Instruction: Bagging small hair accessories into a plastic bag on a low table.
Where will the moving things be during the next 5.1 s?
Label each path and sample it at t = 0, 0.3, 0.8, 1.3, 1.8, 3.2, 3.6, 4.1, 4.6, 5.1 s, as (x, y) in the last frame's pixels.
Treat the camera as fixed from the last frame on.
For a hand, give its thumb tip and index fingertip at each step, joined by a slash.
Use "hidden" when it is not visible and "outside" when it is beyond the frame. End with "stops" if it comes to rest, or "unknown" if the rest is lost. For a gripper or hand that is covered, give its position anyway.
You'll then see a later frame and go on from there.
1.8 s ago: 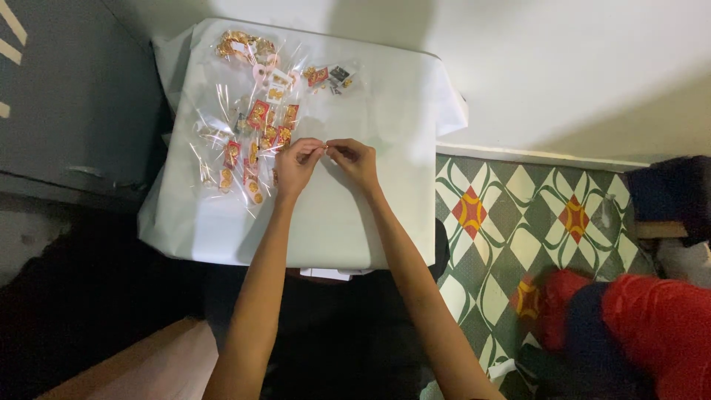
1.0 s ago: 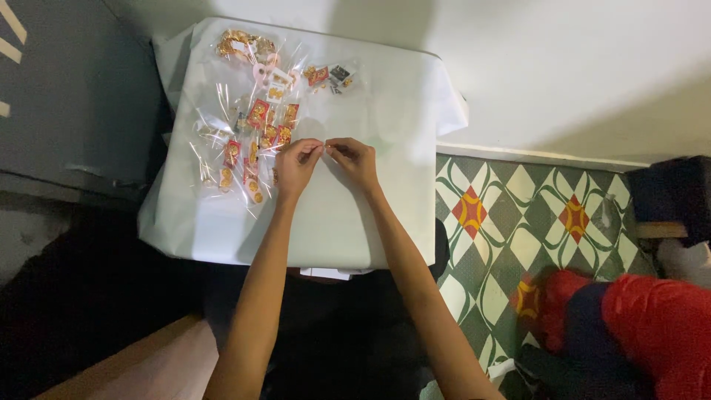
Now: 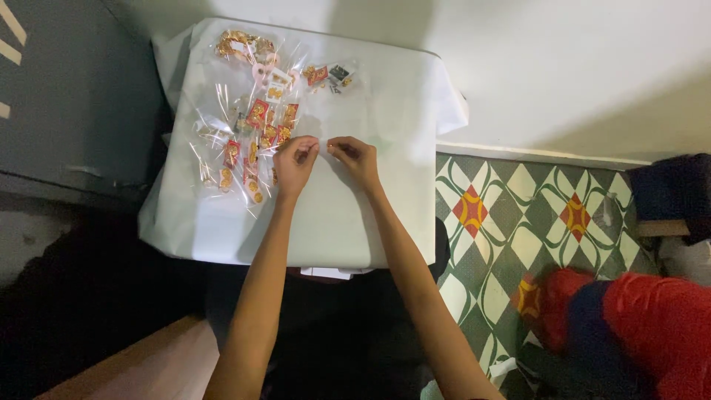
right hand: (327, 149)/(330, 143) (326, 149)/(328, 143) (325, 151)/(328, 145) (327, 150)/(330, 144) (326, 153)/(328, 145) (334, 143)/(337, 136) (325, 151)/(326, 146) (334, 118)/(342, 105) (336, 123)/(340, 113) (332, 122)/(343, 96)

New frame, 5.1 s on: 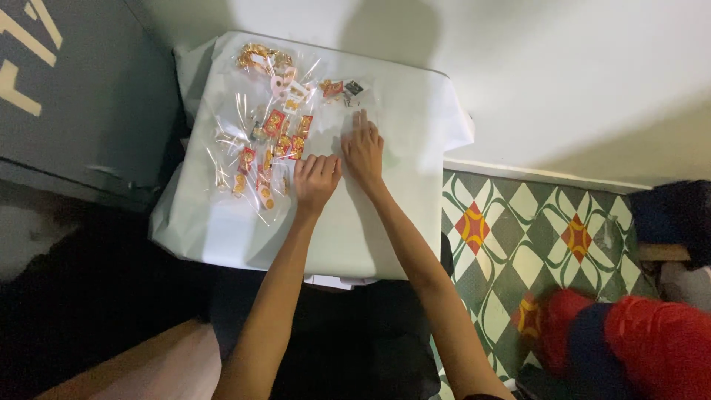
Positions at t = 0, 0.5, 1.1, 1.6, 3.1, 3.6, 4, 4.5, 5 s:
small red accessory card with white back: hidden hidden hidden hidden hidden (327, 113) (333, 134) stops
right hand: (345, 136)/(356, 112) (335, 154)/(333, 146) (348, 146)/(344, 132) (339, 129)/(349, 103) (328, 117)/(338, 91) (336, 126)/(343, 119) (350, 143)/(354, 141) (363, 139)/(358, 138) (346, 151)/(352, 142)

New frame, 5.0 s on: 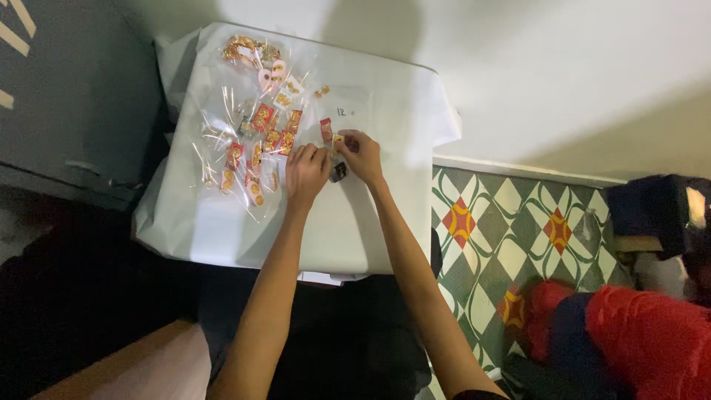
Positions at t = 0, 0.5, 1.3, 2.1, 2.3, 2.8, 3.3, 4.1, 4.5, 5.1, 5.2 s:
red card with gold ornaments: hidden hidden (328, 153) (330, 145) (328, 146) (330, 147) (305, 137) (310, 138) stops
small red accessory card with white back: (325, 129) (325, 129) (325, 129) (325, 129) (325, 129) (325, 129) (325, 129) (340, 143) (339, 142) stops
white card with small studs: (338, 141) (341, 152) (332, 168) stops
left hand: (329, 152)/(326, 152) (331, 152)/(327, 146) (322, 152)/(326, 147) (327, 154)/(320, 143) (327, 153)/(319, 147) (319, 149)/(319, 145) (290, 141)/(292, 136) (298, 141)/(298, 137) (301, 142)/(301, 140) stops
right hand: (334, 144)/(340, 135) (348, 152)/(349, 130) (340, 149)/(336, 135) (336, 148)/(339, 143) (333, 149)/(335, 140) (337, 149)/(338, 142) (323, 152)/(317, 142) (345, 139)/(349, 128) (335, 144)/(331, 139) (343, 140)/(341, 135) (345, 141)/(342, 129)

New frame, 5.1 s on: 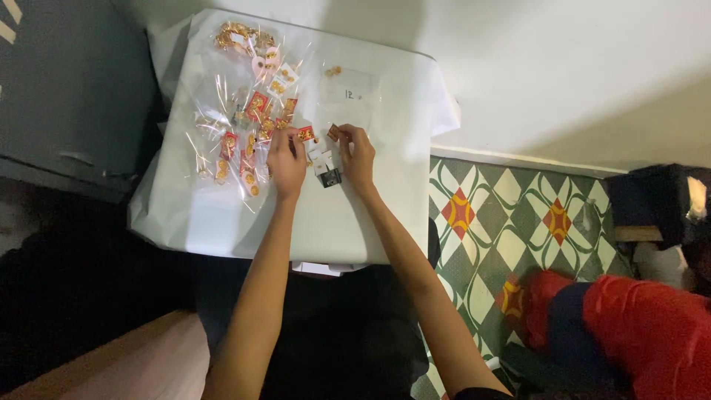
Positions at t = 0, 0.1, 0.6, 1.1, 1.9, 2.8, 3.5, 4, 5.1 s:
small red accessory card with white back: (333, 132) (335, 129) (336, 133) (335, 143) hidden (328, 147) (331, 151) (329, 148) hidden
left hand: (297, 134)/(300, 133) (299, 135)/(303, 133) (313, 143)/(319, 140) (310, 147)/(316, 141) (308, 142)/(310, 140) (321, 143)/(318, 140) (321, 146)/(325, 140) (292, 138)/(298, 137) (293, 143)/(300, 145)
right hand: (341, 133)/(339, 128) (343, 134)/(340, 122) (342, 137)/(340, 120) (343, 140)/(339, 127) (328, 149)/(326, 145) (333, 145)/(326, 131) (344, 145)/(337, 128) (332, 148)/(329, 141) (318, 158)/(318, 150)

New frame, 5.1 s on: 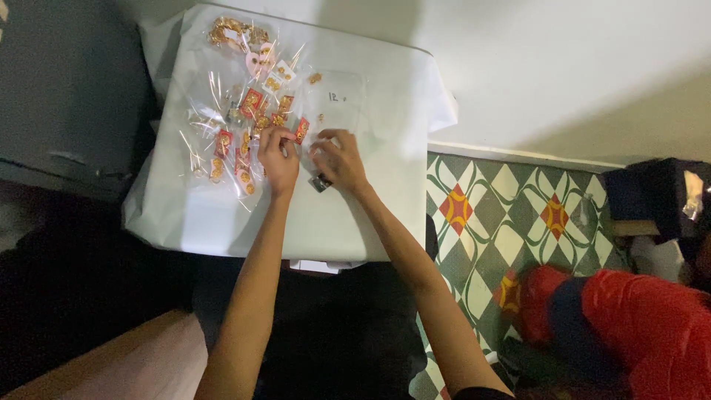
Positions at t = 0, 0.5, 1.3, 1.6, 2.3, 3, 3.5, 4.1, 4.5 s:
clear plastic bag marked 12: (337, 100) (335, 99) (336, 77) stops
left hand: (288, 140)/(294, 142) (288, 139)/(295, 141) (315, 144)/(315, 144) (308, 136)/(311, 135) (307, 139)/(310, 136) (296, 131)/(295, 131) (307, 135)/(299, 126) (301, 134)/(300, 133) (304, 133)/(294, 132)
right hand: (313, 155)/(313, 147) (334, 134)/(333, 122) (340, 111)/(335, 97) (328, 143)/(325, 132) (363, 124)/(367, 111) (372, 109)/(374, 107) (336, 123)/(334, 122) (333, 125)/(331, 118) (323, 139)/(328, 132)

